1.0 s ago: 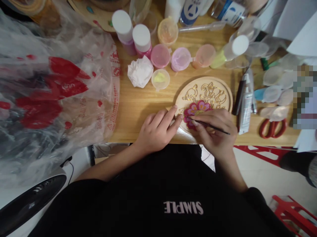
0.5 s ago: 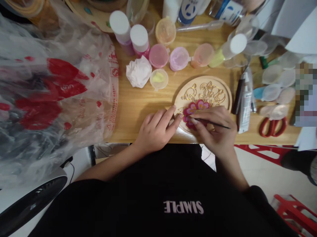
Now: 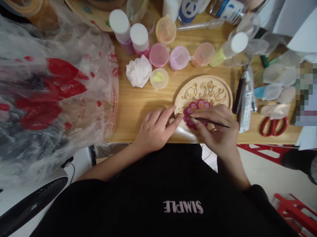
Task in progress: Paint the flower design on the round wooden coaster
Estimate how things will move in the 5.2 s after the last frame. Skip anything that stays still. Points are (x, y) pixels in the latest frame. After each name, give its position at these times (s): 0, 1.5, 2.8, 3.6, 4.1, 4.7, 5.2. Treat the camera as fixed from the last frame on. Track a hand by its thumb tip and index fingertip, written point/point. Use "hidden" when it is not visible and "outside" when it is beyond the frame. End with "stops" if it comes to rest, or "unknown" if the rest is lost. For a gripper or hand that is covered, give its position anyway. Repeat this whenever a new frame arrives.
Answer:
black tweezers: (211, 122) (211, 117) (241, 139) (238, 141) (238, 140) (207, 140) (245, 142)
left hand: (173, 122)/(181, 115) (172, 122)/(181, 115) (167, 124)/(184, 116) (168, 124)/(184, 117) (167, 124)/(184, 115) (169, 124)/(182, 113) (173, 125)/(186, 110)
right hand: (192, 120)/(191, 117) (192, 118)/(190, 116) (226, 129)/(235, 127) (225, 130)/(232, 129) (223, 128)/(232, 125) (192, 128)/(197, 125) (229, 132)/(238, 130)

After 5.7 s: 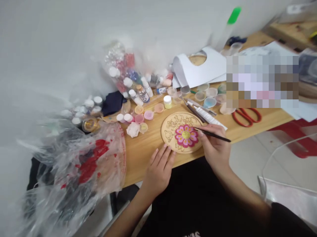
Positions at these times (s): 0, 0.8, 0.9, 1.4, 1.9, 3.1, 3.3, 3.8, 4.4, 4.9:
round wooden coaster with flower design: (182, 132) (181, 145) (178, 146) (170, 140) (169, 139) (167, 136) stops
black tweezers: (212, 134) (207, 144) (201, 140) (200, 115) (203, 128) (195, 130) stops
left hand: (168, 164)/(176, 152) (177, 182)/(182, 171) (178, 184)/(183, 173) (190, 176)/(199, 168) (203, 157)/(207, 143) stops
right hand: (199, 131)/(199, 127) (195, 144)/(192, 140) (191, 141)/(188, 137) (187, 119)/(186, 115) (193, 130)/(191, 125) (187, 133)/(182, 130) stops

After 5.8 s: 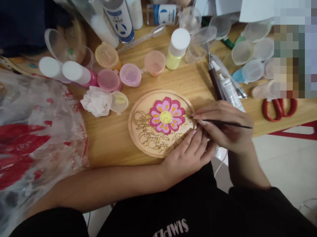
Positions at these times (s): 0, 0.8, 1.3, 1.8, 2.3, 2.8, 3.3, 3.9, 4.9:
black tweezers: (221, 122) (221, 123) (227, 121) (228, 121) (226, 121) (229, 120) (230, 121) (227, 121) (223, 120)
right hand: (199, 122)/(194, 121) (198, 122)/(192, 120) (202, 122)/(199, 119) (202, 122)/(199, 120) (202, 122)/(198, 120) (203, 121)/(200, 118) (204, 122)/(201, 119) (202, 122)/(198, 119) (199, 121)/(194, 117)

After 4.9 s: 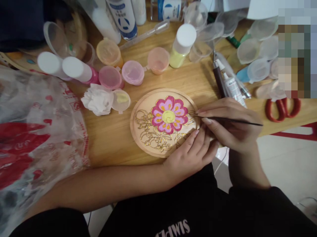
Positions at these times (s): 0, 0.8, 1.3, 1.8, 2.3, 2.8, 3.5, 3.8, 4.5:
black tweezers: (228, 120) (225, 121) (224, 121) (224, 121) (223, 123) (254, 119) (228, 132) (226, 131) (220, 133)
left hand: (209, 153)/(215, 139) (207, 153)/(216, 138) (207, 153)/(216, 139) (208, 152)/(216, 139) (205, 155)/(216, 142) (200, 148)/(197, 125) (195, 146)/(191, 115) (195, 146)/(190, 115) (194, 143)/(191, 114)
right hand: (203, 121)/(198, 117) (203, 122)/(197, 121) (203, 121)/(196, 121) (202, 122)/(195, 121) (203, 122)/(197, 120) (222, 118)/(223, 113) (207, 127)/(207, 123) (204, 125)/(202, 121) (201, 125)/(200, 121)

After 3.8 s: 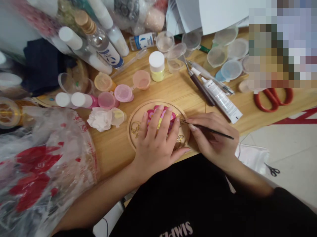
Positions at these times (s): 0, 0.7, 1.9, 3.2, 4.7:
black tweezers: (209, 130) (204, 132) (202, 134) (212, 137) (219, 138)
left hand: (189, 147)/(178, 120) (187, 145)/(178, 119) (184, 142)/(178, 118) (184, 142)/(177, 120) (187, 143)/(182, 120)
right hand: (191, 127)/(186, 124) (188, 127)/(184, 124) (187, 128)/(184, 125) (197, 129)/(195, 125) (198, 129)/(200, 121)

